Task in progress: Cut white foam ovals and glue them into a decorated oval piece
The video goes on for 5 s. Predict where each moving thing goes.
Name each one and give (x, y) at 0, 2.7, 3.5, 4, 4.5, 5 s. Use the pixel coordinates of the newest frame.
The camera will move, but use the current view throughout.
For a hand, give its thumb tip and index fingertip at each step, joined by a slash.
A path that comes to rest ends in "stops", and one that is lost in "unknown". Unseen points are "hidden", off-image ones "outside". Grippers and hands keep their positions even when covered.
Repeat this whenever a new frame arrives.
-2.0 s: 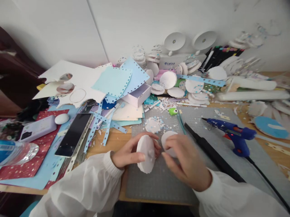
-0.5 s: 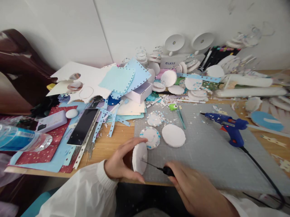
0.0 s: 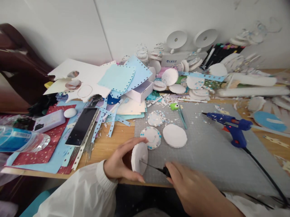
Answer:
thick white foam oval with center nub: (140, 159) (131, 161) (138, 160) stops
black utility knife: (169, 172) (220, 188) (181, 180) (169, 175) (162, 174) (165, 175)
left hand: (144, 188)/(146, 141) (134, 164)/(141, 146) (135, 151)/(142, 142) (130, 144)/(144, 144) (129, 147)/(145, 145) (132, 148)/(148, 146)
right hand: (174, 176)/(165, 171) (214, 192)/(202, 179) (176, 181)/(173, 180) (166, 178)/(165, 178) (165, 178)/(162, 179) (172, 180)/(168, 184)

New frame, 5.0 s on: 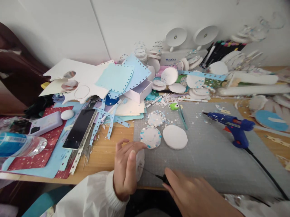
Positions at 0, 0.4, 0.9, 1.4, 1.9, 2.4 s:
thick white foam oval with center nub: (139, 164) (139, 164) (144, 165) (146, 166) (153, 196) (107, 162)
black utility knife: (166, 180) (164, 180) (155, 176) (160, 180) (176, 200) (235, 171)
left hand: (131, 152)/(148, 149) (131, 152)/(148, 149) (136, 155)/(153, 151) (142, 164)/(156, 155) outside/(164, 169) (120, 174)/(119, 144)
right hand: (173, 184)/(169, 188) (173, 185)/(165, 186) (165, 180)/(157, 179) (176, 188)/(162, 184) (180, 203)/(178, 206) (225, 175)/(219, 170)

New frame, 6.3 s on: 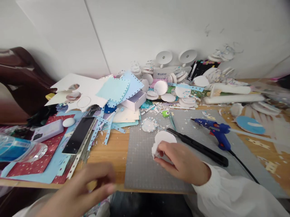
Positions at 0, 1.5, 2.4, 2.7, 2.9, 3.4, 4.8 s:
white paper oval with blue-patterned rim: (156, 151) (150, 146) (152, 149) (153, 148) (150, 149) stops
left hand: (113, 189)/(108, 196) (153, 149)/(146, 155) (154, 152)/(146, 159) (154, 149)/(145, 152) (152, 153)/(147, 152) (153, 154)/(150, 152) (153, 154)/(148, 160)
right hand: (156, 158)/(159, 158) (153, 148)/(153, 150) (156, 149)/(152, 153) (152, 149)/(151, 152) (154, 151)/(148, 143) (152, 151)/(158, 154) (153, 149)/(157, 155)

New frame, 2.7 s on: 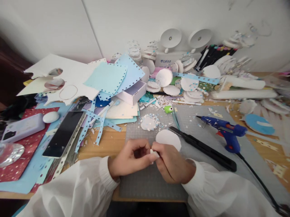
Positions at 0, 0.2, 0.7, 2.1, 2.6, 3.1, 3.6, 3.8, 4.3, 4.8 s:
left hand: (157, 158)/(145, 159) (154, 161)/(147, 159) (155, 162)/(151, 160) (155, 164)/(149, 170) (158, 160)/(149, 160) (153, 158)/(148, 165) (154, 158)/(150, 169) (154, 161)/(149, 169) (150, 163)/(150, 165) (150, 159)/(147, 165)
right hand: (154, 156)/(152, 159) (156, 158)/(150, 149) (154, 159)/(161, 162) (155, 157)/(159, 163) (152, 147)/(160, 157) (153, 159)/(158, 157) (157, 154)/(155, 160) (156, 153)/(156, 159) (153, 154)/(155, 163) (152, 153)/(152, 161)

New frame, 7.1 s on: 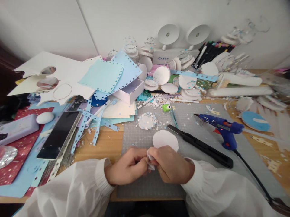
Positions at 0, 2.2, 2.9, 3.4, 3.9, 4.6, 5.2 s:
white paper oval with blue-patterned rim: (150, 160) (154, 159) (145, 148) (148, 151) (152, 163) (154, 161) (156, 158)
left hand: (154, 160)/(149, 170) outside (155, 154)/(146, 163) (155, 161)/(143, 167) (159, 174)/(147, 178) (150, 152)/(153, 176) (154, 154)/(149, 166)
right hand: (151, 160)/(148, 162) (156, 168)/(152, 159) (146, 160)/(144, 150) (153, 155)/(152, 156) (157, 166)/(162, 176) (156, 164)/(156, 176) (155, 160)/(159, 171)

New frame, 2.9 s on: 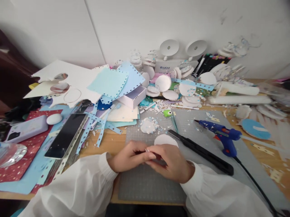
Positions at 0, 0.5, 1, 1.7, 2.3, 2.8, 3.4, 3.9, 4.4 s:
white paper oval with blue-patterned rim: (148, 150) (151, 153) (154, 165) (156, 162) (158, 160) (153, 156) (155, 158) (158, 165) (165, 156)
left hand: (157, 156)/(148, 165) (157, 162)/(145, 168) (160, 175)/(148, 180) (152, 153)/(155, 178) (156, 155)/(151, 168) (154, 150)/(150, 167) (156, 162)/(147, 175) (156, 161)/(143, 184) (154, 158)/(147, 173)
right hand: (148, 162)/(147, 152) (155, 157)/(154, 158) (159, 168)/(163, 178) (158, 166)/(158, 177) (156, 162)/(161, 173) (155, 153)/(161, 167) (155, 158)/(162, 173) (156, 157)/(165, 174) (161, 148)/(171, 164)

